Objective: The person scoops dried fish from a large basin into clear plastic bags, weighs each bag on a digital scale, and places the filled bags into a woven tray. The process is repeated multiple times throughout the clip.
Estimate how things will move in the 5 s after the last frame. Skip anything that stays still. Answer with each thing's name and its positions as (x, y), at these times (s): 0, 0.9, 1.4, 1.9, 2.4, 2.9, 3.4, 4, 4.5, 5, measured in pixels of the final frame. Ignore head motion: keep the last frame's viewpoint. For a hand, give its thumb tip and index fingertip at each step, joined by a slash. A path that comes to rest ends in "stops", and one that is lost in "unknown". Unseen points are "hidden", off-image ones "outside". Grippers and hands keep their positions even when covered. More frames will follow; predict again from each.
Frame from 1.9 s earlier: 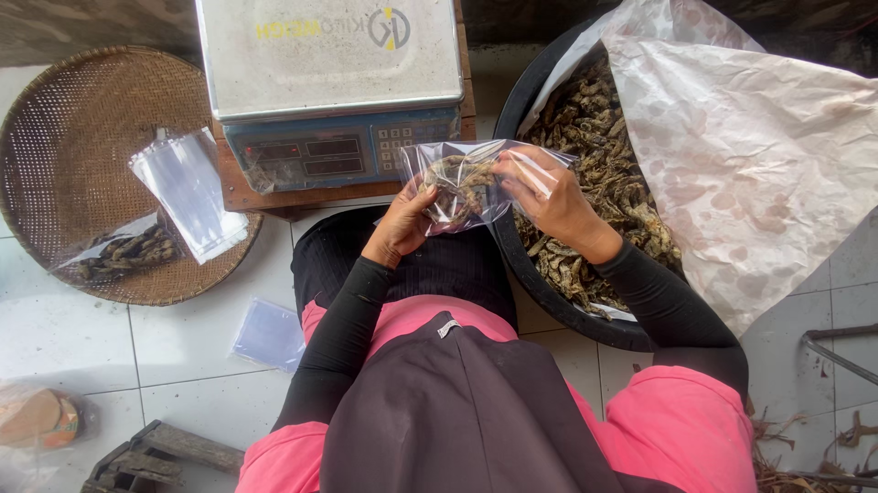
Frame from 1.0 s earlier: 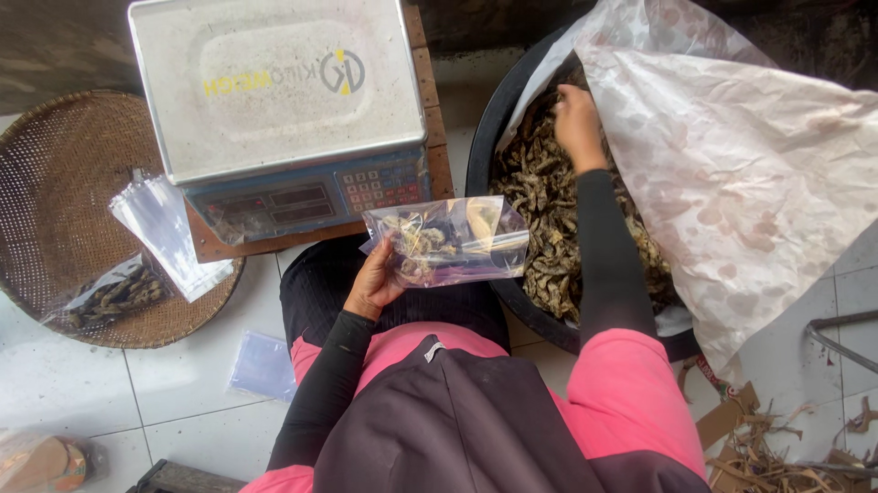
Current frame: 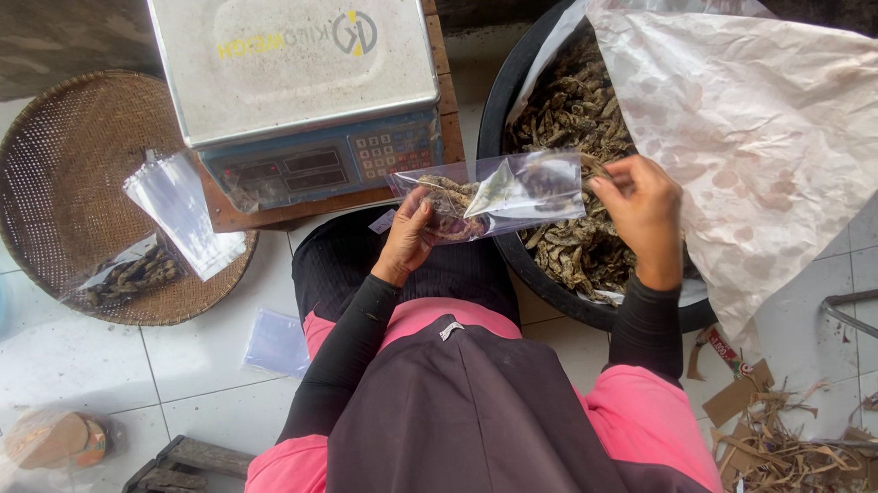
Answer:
clear plastic bag of dried fish: (487, 197) (463, 210) (471, 222) (449, 180) (451, 174) (474, 190) (485, 222) (485, 226) (441, 189) (439, 184)
dried fish piece: (590, 167) (474, 200) hidden hidden hidden hidden hidden hidden hidden hidden
dried fish piece: hidden hidden hidden hidden (546, 162) (601, 164) (481, 226) hidden hidden hidden
left hand: (425, 201)/(434, 185) (412, 214)/(418, 189) (412, 212)/(428, 202) (385, 200)/(414, 189) (385, 196)/(412, 185) (408, 198)/(422, 184) (424, 212)/(437, 200) (426, 220)/(441, 208) (383, 209)/(408, 199) (381, 207)/(404, 197)
right hand: (596, 177)/(605, 175) (497, 211)/(492, 200) (489, 242)/(455, 198) (638, 90)/(629, 85) (542, 171)/(552, 159) (624, 185)/(637, 167) (512, 241)/(497, 218) (481, 245)/(461, 226) (583, 145)/(578, 136) (503, 169)/(504, 148)

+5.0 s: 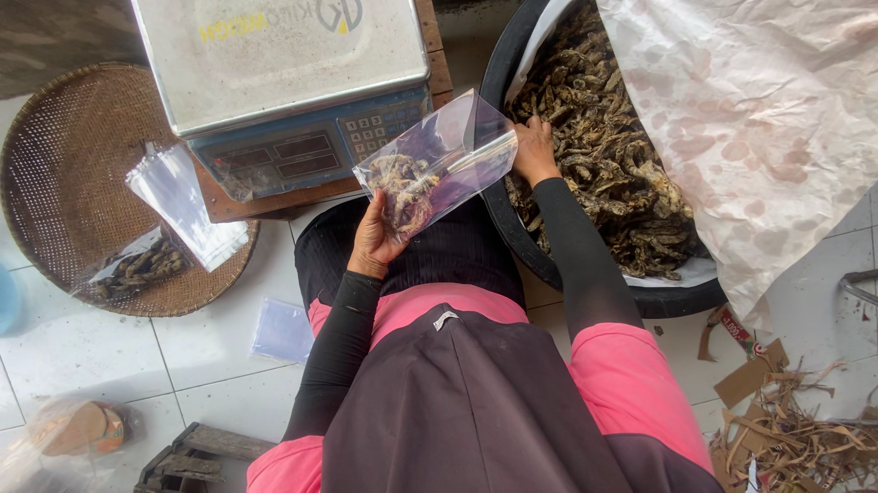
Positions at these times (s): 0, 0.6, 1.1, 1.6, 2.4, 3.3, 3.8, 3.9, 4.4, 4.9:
clear plastic bag of dried fish: (436, 163) (439, 160) (439, 163) (438, 160) (477, 176) (455, 165) (465, 153) (465, 150) (473, 149) (510, 137)
dried fish piece: hidden hidden hidden hidden hidden hidden hidden hidden (575, 126) (532, 117)
left hand: (378, 189)/(401, 178) (382, 188)/(402, 177) (383, 190)/(402, 178) (381, 189)/(398, 178) (420, 190)/(429, 172) (403, 179)/(420, 167) (398, 174)/(419, 164) (399, 172)/(421, 163) (410, 167)/(426, 156) (455, 147)/(461, 127)
right hand: (504, 146)/(505, 124) (535, 133)/(538, 134) (512, 150)/(509, 131) (525, 137)/(530, 135) (575, 150)/(578, 144) (533, 129)/(517, 118) (515, 188)/(504, 163) (517, 194)/(513, 169) (593, 148)/(596, 141) (579, 111)/(574, 100)

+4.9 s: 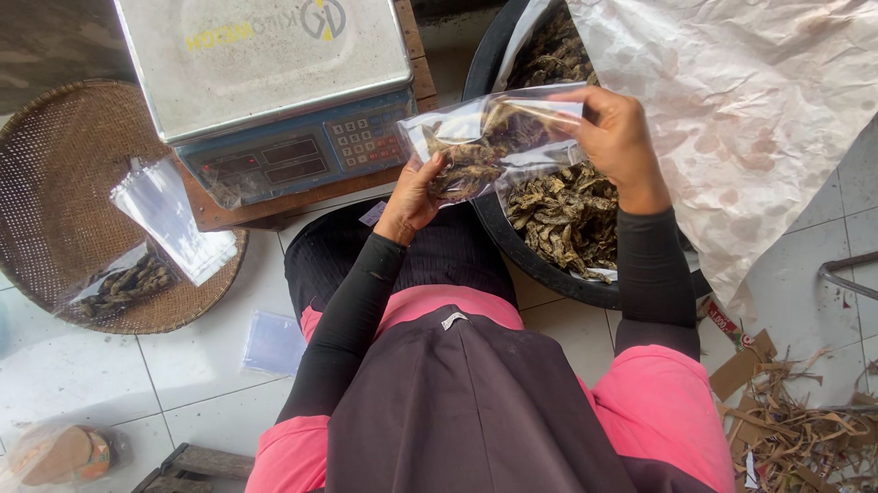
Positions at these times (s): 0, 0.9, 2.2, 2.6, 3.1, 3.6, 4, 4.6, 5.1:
clear plastic bag of dried fish: (491, 141) (485, 115) (475, 158) (478, 171) (487, 195) (484, 198) (472, 169) (462, 162) (477, 162)
dried fish piece: hidden hidden (523, 149) (525, 168) (497, 206) hidden hidden hidden hidden
left hand: (439, 153)/(444, 135) (415, 141)/(441, 133) (418, 168)/(425, 149) (417, 172)/(438, 168) (426, 188)/(450, 188) (429, 189)/(447, 183) (401, 177)/(424, 167) (393, 173)/(419, 163) (411, 170)/(427, 160)
right hand: (555, 113)/(550, 102) (622, 60)/(615, 65) (563, 135)/(556, 125) (565, 164)/(555, 154) (531, 217)/(517, 205) (519, 224)/(482, 209) (615, 81)/(605, 84) (537, 170)/(542, 167) (651, 145)/(663, 133)

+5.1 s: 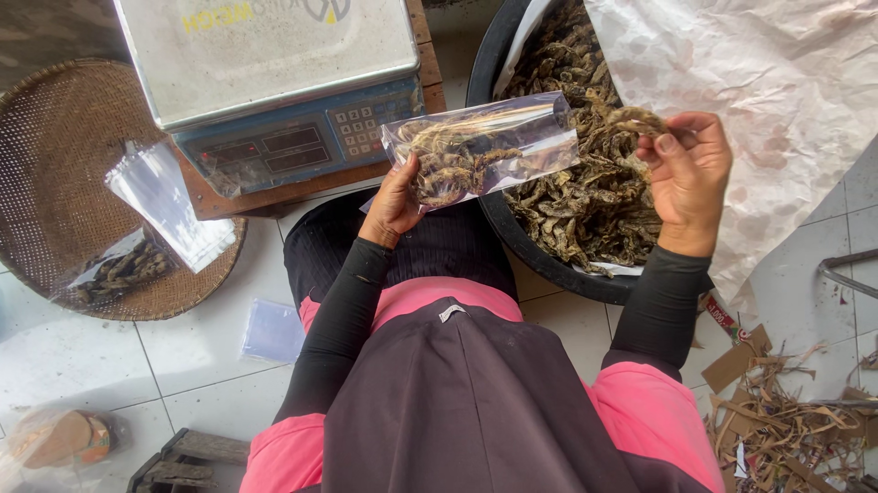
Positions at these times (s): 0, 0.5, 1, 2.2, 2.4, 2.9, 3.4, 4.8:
clear plastic bag of dried fish: (480, 149) (483, 169) (481, 170) (485, 133) (478, 134) (475, 140) (480, 167) (514, 108)
dried fish piece: (631, 123) (540, 159) (495, 168) hidden hidden hidden hidden hidden
left hand: (412, 155)/(429, 145) (423, 163)/(440, 153) (419, 167)/(436, 157) (415, 144)/(439, 139) (410, 146)/(433, 140) (405, 152)/(429, 143) (419, 161)/(438, 155) (448, 110)/(477, 111)
right hand: (660, 137)/(674, 125) (568, 159)/(567, 143) (537, 157)/(531, 151) (512, 168)/(502, 159) (523, 172)/(517, 142) (543, 147)/(541, 134) (579, 152)/(567, 138) (671, 59)/(654, 62)

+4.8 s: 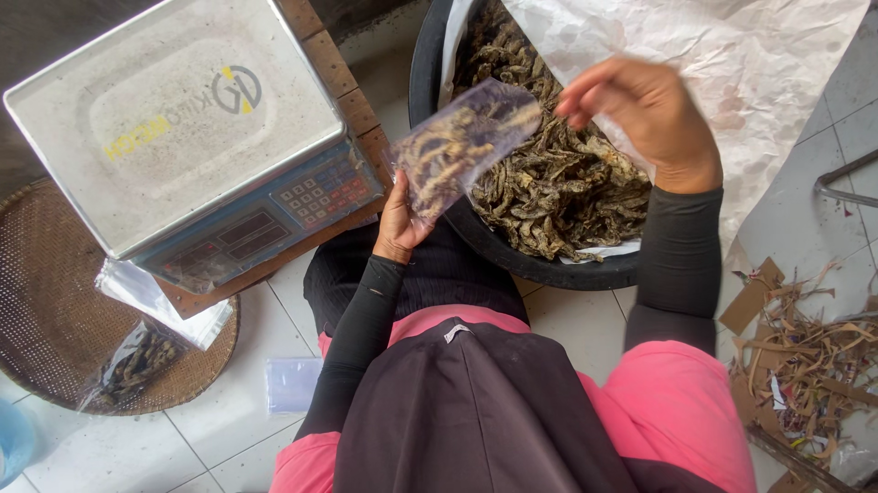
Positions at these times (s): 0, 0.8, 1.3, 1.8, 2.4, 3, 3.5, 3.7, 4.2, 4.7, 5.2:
clear plastic bag of dried fish: (462, 148) (467, 154) (473, 162) (479, 196) (466, 212) (463, 229) (442, 231) (420, 230) (403, 236) (407, 228) (418, 235)
dried fish piece: hidden hidden (582, 128) (513, 173) (485, 204) hidden hidden hidden hidden hidden hidden
dried fish piece: hidden hidden hidden hidden hidden hidden hidden hidden hidden (564, 190) (564, 167)
left hand: (398, 168)/(428, 158) (399, 171)/(426, 158) (405, 179)/(430, 167) (411, 198)/(432, 190) (416, 207)/(437, 200) (433, 210)/(474, 225) (418, 271)/(438, 235) (397, 277)/(408, 221) (388, 281)/(398, 228) (393, 276)/(402, 225) (402, 282)/(413, 232)
right hand: (591, 95)/(576, 101) (560, 156)/(562, 145) (606, 134)/(605, 116) (550, 163)/(530, 149) (499, 209)/(494, 203) (463, 180)/(454, 177) (457, 133)/(427, 126) (513, 89)/(498, 75) (576, 194)/(583, 183) (570, 197)/(574, 183) (580, 182)/(580, 169)

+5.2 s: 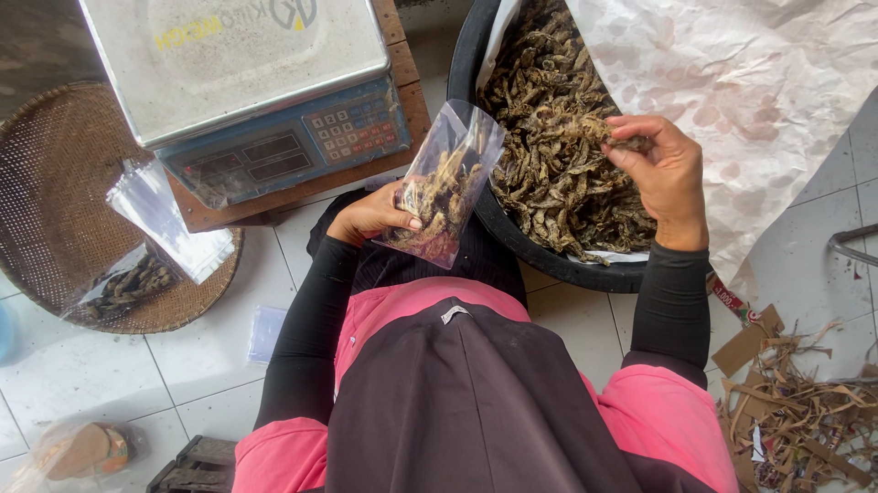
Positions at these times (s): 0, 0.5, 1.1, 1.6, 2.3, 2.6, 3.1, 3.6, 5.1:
clear plastic bag of dried fish: (442, 185) (460, 209) (461, 215) (452, 231) (447, 232) (450, 229) (449, 229) (433, 201) (433, 206)
dried fish piece: (601, 133) (542, 166) (505, 199) hidden hidden hidden hidden hidden hidden
left hand: (418, 225)/(436, 183) (433, 246)/(457, 201) (435, 248)/(457, 211) (433, 257)/(454, 232) (430, 232)/(454, 227) (438, 230)/(449, 235) (436, 243)/(450, 215) (410, 233)/(423, 194) (424, 238)/(427, 194)
right hand: (613, 151)/(617, 135) (575, 173)/(568, 161) (523, 179)/(504, 170) (506, 212)/(490, 200) (477, 207)/(463, 199) (473, 194)/(470, 185) (473, 198)/(468, 188) (544, 81)/(534, 85) (529, 138)/(523, 127)

